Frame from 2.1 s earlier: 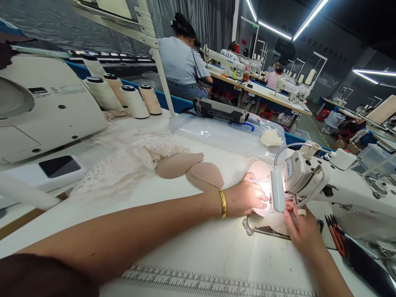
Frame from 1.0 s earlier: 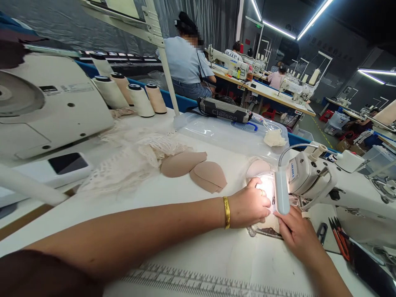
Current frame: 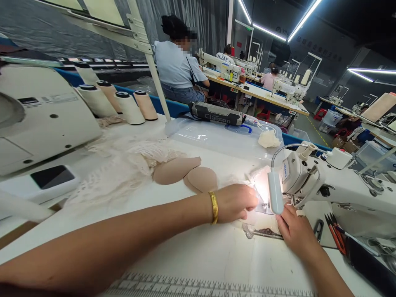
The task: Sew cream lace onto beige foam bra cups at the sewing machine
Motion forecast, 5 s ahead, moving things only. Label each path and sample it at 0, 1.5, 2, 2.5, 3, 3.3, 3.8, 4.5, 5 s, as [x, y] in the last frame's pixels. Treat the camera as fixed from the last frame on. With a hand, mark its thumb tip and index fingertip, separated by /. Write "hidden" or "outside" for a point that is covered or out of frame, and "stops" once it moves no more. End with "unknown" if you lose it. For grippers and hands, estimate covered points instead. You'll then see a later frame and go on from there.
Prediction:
lace bra piece with foam cups: [257, 188] [242, 203] [217, 213] [225, 253] [255, 249] [241, 254] [245, 255] [235, 259] [237, 258]
black thread snips: [318, 230] [307, 236] [236, 248] [230, 244] [281, 240] [258, 241] [269, 226] [257, 241] [262, 243]
left hand: [245, 212]/[243, 211] [236, 225]/[223, 226] [202, 234]/[199, 235] [203, 233]/[213, 226] [253, 225]/[249, 229] [252, 228]/[248, 233] [250, 232]/[246, 237] [250, 236]/[246, 242] [251, 232]/[246, 239]
right hand: [279, 216]/[273, 208] [311, 234]/[309, 235] [239, 240]/[234, 220] [227, 241]/[239, 249] [274, 238]/[279, 217] [258, 242]/[257, 221] [269, 235]/[267, 216] [255, 240]/[256, 236] [258, 241]/[261, 237]

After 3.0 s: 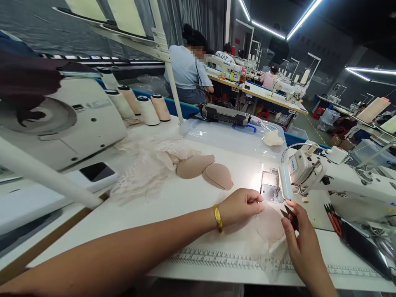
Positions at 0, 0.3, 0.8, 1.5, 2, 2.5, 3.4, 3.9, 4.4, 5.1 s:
lace bra piece with foam cups: [267, 227] [257, 230] [260, 231] [253, 233] [254, 232] [253, 233] [254, 234] [255, 234] [266, 233] [260, 228]
black thread snips: [290, 217] [272, 218] [280, 208] [271, 219] [274, 221] [271, 219] [274, 220] [274, 220] [305, 220] [317, 219]
left hand: [265, 208]/[261, 212] [266, 210]/[261, 215] [264, 214]/[260, 218] [264, 216]/[260, 221] [265, 213]/[260, 219] [263, 215]/[259, 222] [263, 216]/[261, 222] [265, 214]/[261, 219] [266, 212]/[260, 217] [264, 201]/[262, 206]
right hand: [282, 219]/[285, 203] [269, 222]/[267, 206] [278, 216]/[275, 203] [267, 220]/[267, 219] [269, 222]/[270, 219] [267, 220]/[268, 220] [268, 218]/[271, 221] [269, 220]/[271, 223] [301, 219]/[305, 213] [273, 218]/[273, 209]

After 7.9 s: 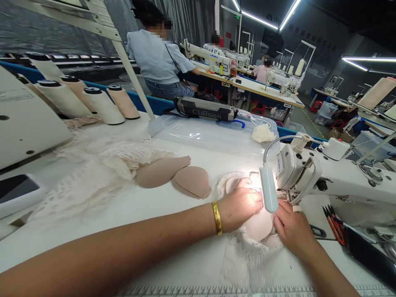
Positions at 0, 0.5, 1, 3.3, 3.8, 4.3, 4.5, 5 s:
black thread snips: [317, 232] [317, 232] [317, 232] hidden hidden [306, 228] [296, 231] [214, 251]
cream lace piece: hidden hidden hidden hidden [47, 133] [111, 230] [142, 276] [181, 284]
cream lace piece: hidden hidden hidden hidden [56, 154] [99, 249] outside outside

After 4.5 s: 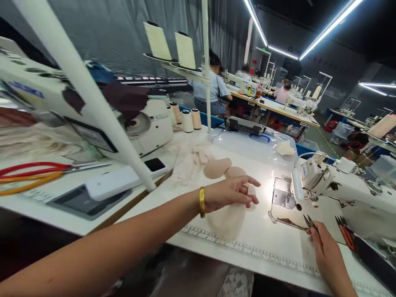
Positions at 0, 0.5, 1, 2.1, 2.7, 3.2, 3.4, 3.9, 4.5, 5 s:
black thread snips: [309, 223] [261, 215] [317, 232] [320, 236] stops
cream lace piece: [228, 216] [242, 229] [224, 212] [240, 228] [245, 216] [253, 217] [251, 218] [250, 219] [258, 242] [261, 199]
cream lace piece: [224, 224] [234, 235] [215, 217] [210, 185] stops
beige foam bra cup: [217, 168] [217, 168] [217, 168] [217, 168] [221, 166] [224, 165] [223, 166] [238, 178] [251, 219] [264, 203]
left hand: [256, 203]/[258, 189] [263, 237]/[274, 198] [231, 189]/[237, 184] [234, 221]/[235, 227] [237, 178]/[238, 176] [224, 167]/[220, 171] [224, 167]/[221, 171] [242, 171]/[242, 171] [262, 218]/[262, 208] [253, 203]/[250, 196]
right hand: [310, 230]/[306, 227] [265, 219]/[263, 218] [316, 234]/[319, 230] [246, 221]/[245, 203] [265, 204]/[267, 210] [271, 196]/[271, 204] [271, 196]/[270, 204] [276, 194]/[269, 202] [273, 212]/[273, 215] [281, 213]/[272, 215]

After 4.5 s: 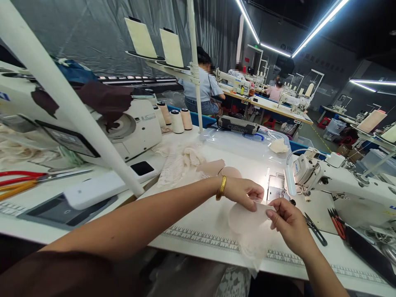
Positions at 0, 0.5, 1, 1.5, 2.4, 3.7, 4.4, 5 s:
cream lace piece: [254, 239] [257, 197] [253, 198] [263, 195] [263, 201] [260, 195] [261, 201] [246, 185]
beige foam bra cup: [246, 217] [260, 200] [261, 202] [268, 199] [268, 199] [262, 197] [265, 200] [274, 201]
left hand: [257, 215]/[257, 206] [249, 201]/[245, 195] [256, 175]/[261, 171] [256, 197]/[251, 199] [255, 202]/[258, 206] [258, 186]/[260, 189] [251, 211]/[252, 205] [267, 206]/[261, 210]
right hand: [268, 209]/[268, 212] [276, 209]/[267, 213] [276, 211]/[266, 213] [281, 207]/[274, 214] [278, 205]/[274, 212] [279, 207]/[272, 212] [279, 206]/[274, 213] [283, 212]/[276, 215]

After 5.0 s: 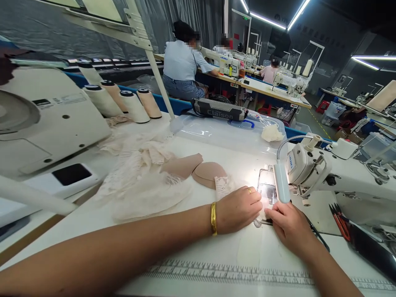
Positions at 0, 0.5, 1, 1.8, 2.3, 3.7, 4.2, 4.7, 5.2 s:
cream lace piece: [230, 185] [232, 183] [238, 180] [242, 175] [242, 173] [243, 234] [244, 235] [250, 224] [255, 242]
beige foam bra cup: [263, 208] [266, 209] [267, 208] [268, 203] [266, 190] [248, 241] [250, 241] [256, 235] [268, 215]
left hand: [256, 210]/[250, 215] [261, 213]/[259, 210] [264, 210]/[262, 209] [268, 203]/[268, 206] unknown
right hand: [277, 215]/[268, 220] [280, 217]/[269, 219] [280, 214]/[270, 212] [283, 208]/[273, 205] [284, 210]/[276, 208] [262, 246]/[275, 214] [264, 244]/[275, 215] [265, 258]/[279, 215] [286, 208]/[274, 212]

